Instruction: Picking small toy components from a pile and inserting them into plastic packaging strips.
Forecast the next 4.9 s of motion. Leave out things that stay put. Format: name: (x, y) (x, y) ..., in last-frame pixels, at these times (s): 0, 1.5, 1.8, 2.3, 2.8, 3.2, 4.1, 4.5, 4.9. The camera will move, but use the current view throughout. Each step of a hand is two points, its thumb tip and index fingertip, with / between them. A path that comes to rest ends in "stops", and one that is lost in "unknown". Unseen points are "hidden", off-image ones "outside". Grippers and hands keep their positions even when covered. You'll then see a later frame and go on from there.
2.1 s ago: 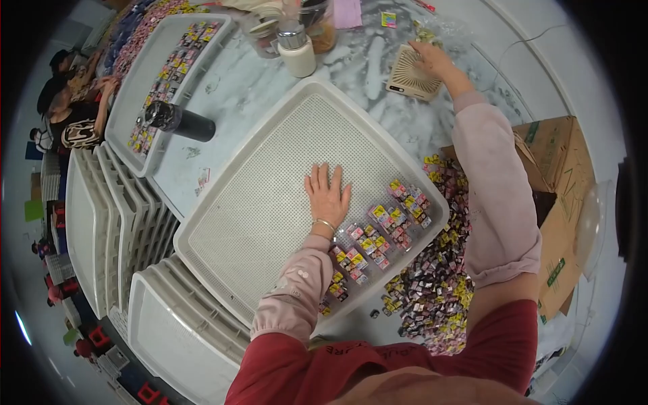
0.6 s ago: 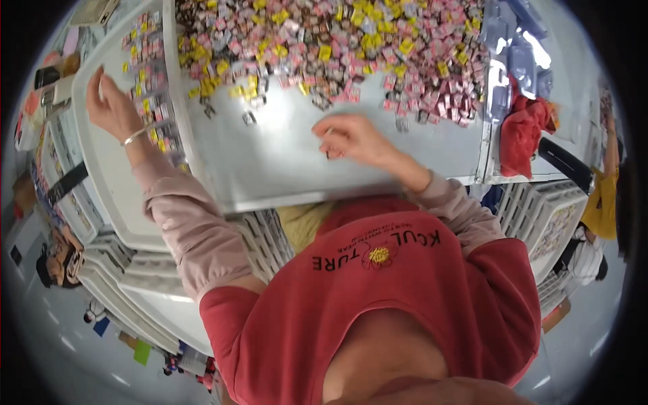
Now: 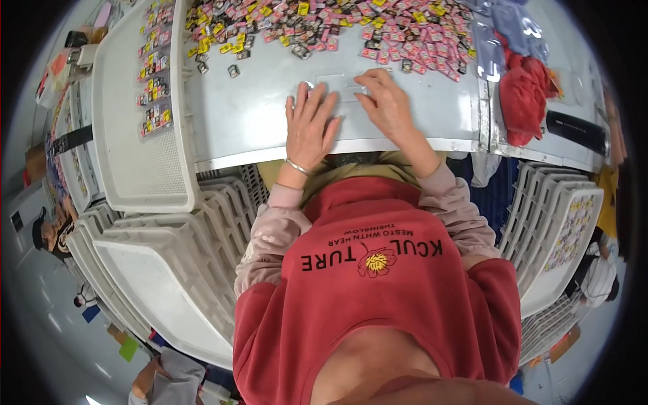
yellow toy piece: hidden (358, 49) (349, 72) (321, 90) (317, 92) stops
black toy piece: hidden hidden hidden (362, 55) (362, 55) (362, 55) (336, 88) (336, 89) (339, 81)
left hand: (336, 120)/(334, 95) (293, 105)/(290, 89) (285, 106)/(284, 93) (316, 114)/(320, 98) (315, 120)/(320, 95) (286, 123)/(287, 103) (321, 113)/(325, 98) (317, 114)/(321, 99) (309, 109)/(313, 98)
right hand: (361, 94)/(359, 79) (359, 56)/(358, 37) (351, 78)/(347, 62) (331, 91)/(326, 85) (340, 91)/(332, 83) (372, 52)/(371, 41) (342, 96)/(336, 70) (339, 94)/(330, 70) (348, 81)/(339, 72)

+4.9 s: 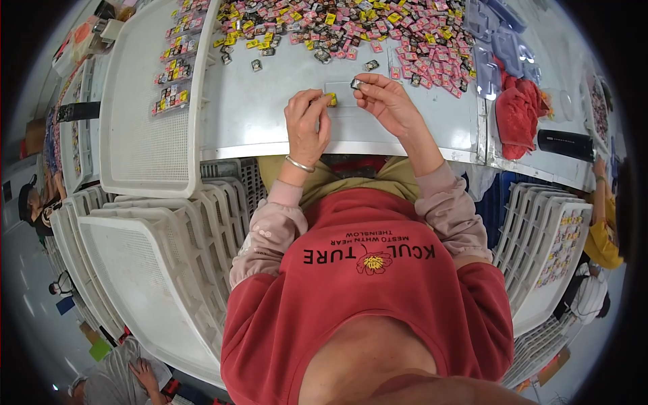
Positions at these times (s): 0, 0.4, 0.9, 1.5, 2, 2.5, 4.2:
black toy piece: (356, 84) (366, 81) (340, 99) stops
left hand: (323, 110)/(329, 99) (311, 110)/(316, 99) (332, 117)/(335, 103) (340, 114)/(340, 94) (348, 115)/(347, 100) (324, 110)/(318, 102) (164, 120)/(170, 112)
right hand: (364, 86)/(355, 78) (367, 86)/(359, 72) (342, 98)/(340, 89) (363, 94)/(362, 77) (394, 87)/(393, 73) (356, 98)/(359, 89) (193, 104)/(192, 88)

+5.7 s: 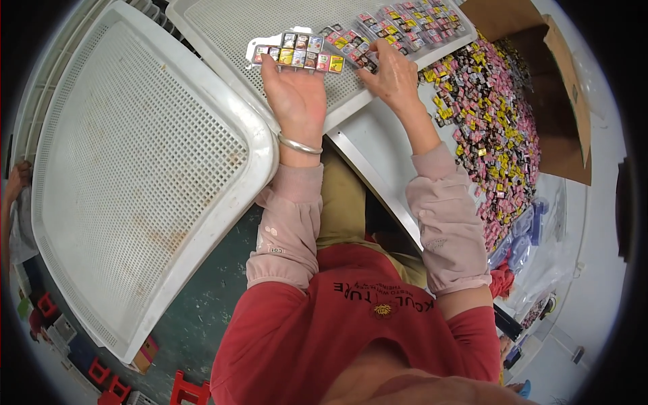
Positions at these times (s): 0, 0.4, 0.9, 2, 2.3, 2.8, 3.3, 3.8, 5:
filled blister strip with yellow end piece: (299, 55) (308, 52) (322, 43) (365, 57) stops
filled blister strip with black end pieces: (350, 47) (364, 41) (442, 125) (423, 173) (420, 173) (430, 175) stops
black toy piece: hidden hidden hidden hidden hidden (415, 169) (447, 192) (459, 213) (433, 167)
left hand: (265, 55)/(279, 39) (259, 52)/(285, 31) (293, 29)/(303, 21) (355, 48)/(339, 29) (388, 181)/(392, 174) (385, 182)/(389, 179) (437, 191)/(441, 180) (445, 205)/(456, 199) (415, 158)/(419, 152)
right hand: (361, 68)/(375, 49) (379, 64)/(386, 53) (441, 151)/(447, 144) (407, 181)/(408, 177) (406, 181)/(406, 180) (419, 170)/(418, 167) (458, 193)/(453, 186) (463, 209)/(455, 205) (427, 169)/(427, 159)

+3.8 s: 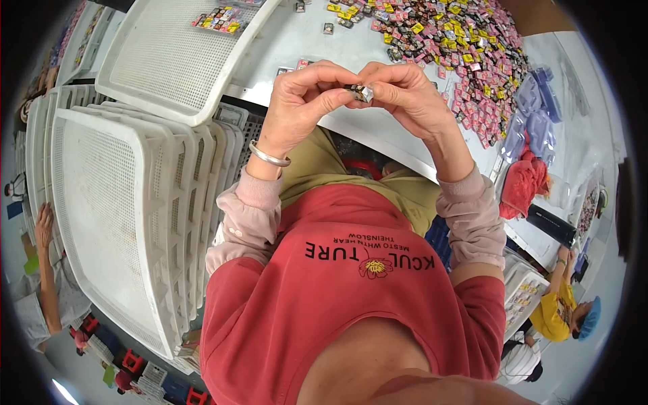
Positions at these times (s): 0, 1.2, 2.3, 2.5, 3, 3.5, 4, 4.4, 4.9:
black toy piece: (360, 92) (345, 68) (329, 84) (332, 84) (329, 82) (330, 88) stops
left hand: (348, 94)/(356, 81) (314, 70)/(316, 62) (329, 109)/(333, 93) (329, 108)/(332, 94) (330, 109)/(336, 91) (279, 95)/(277, 87) (276, 74)/(276, 75) (275, 66)/(274, 69) (258, 66)/(262, 71)
right hand: (373, 87)/(362, 88) (344, 74)/(341, 65) (342, 86)/(337, 79) (344, 84)/(342, 76) (347, 90)/(339, 84) (349, 75)/(347, 67) (336, 84)/(336, 79) (505, 209)/(514, 207) (513, 202)/(516, 204)

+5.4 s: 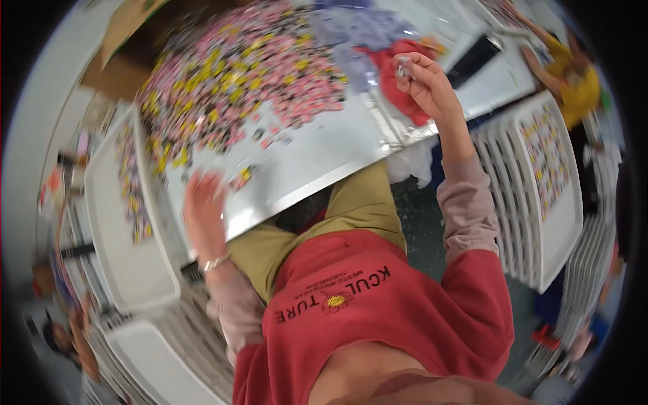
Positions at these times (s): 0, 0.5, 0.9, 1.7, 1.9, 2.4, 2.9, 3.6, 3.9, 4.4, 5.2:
black toy piece: (403, 69) (190, 160) (141, 221) (127, 263) (117, 298) (130, 370) (149, 379) (149, 380) (159, 381) (158, 385) (151, 374)
pink toy piece: (403, 80) (204, 193) (162, 249) (145, 282) (138, 312) hidden hidden hidden hidden (155, 379) (142, 371)
left hand: (187, 191)/(198, 173) (178, 183)/(185, 162) (137, 239)/(139, 223) (124, 276)/(123, 265) (119, 312)/(114, 301) (136, 381)/(130, 370) (170, 397)/(150, 380) (172, 403)/(153, 381) (174, 401)/(152, 387) (167, 401)/(147, 388) (150, 375)/(145, 371)
right hand: (417, 67)/(405, 62) (199, 157)/(182, 155) (140, 210)/(135, 209) (116, 258)/(113, 253) (101, 252)/(100, 249) (210, 251)/(211, 251) (217, 232)/(217, 233) stops

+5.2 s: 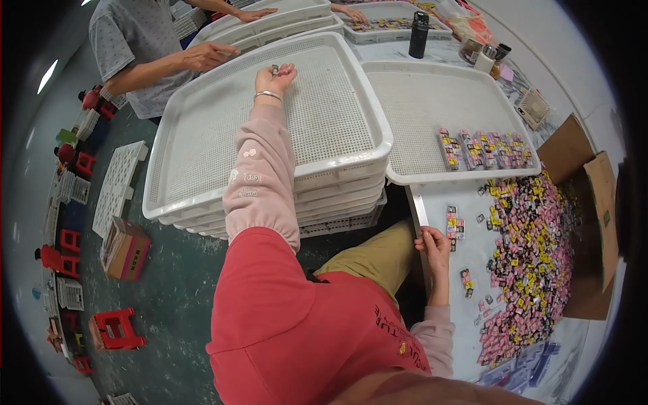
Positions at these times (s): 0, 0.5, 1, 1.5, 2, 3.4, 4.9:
black toy piece: (274, 70) (288, 50) (294, 51) (331, 51) (387, 57) hidden (519, 249)
pink toy piece: (286, 64) (298, 57) (305, 56) (318, 56) (402, 67) (483, 142) hidden
left hand: (274, 68)/(280, 64) (293, 58)/(288, 45) (300, 55)/(295, 47) (310, 50)/(313, 53) (388, 52)/(395, 57) (444, 108)/(455, 115) (518, 246)/(524, 240)
right hand: (425, 231)/(421, 226) (425, 232)/(421, 227) (424, 232)/(420, 228) (427, 228)/(423, 222) (421, 73)/(426, 57) (487, 154)/(486, 147) (533, 340)/(545, 332)

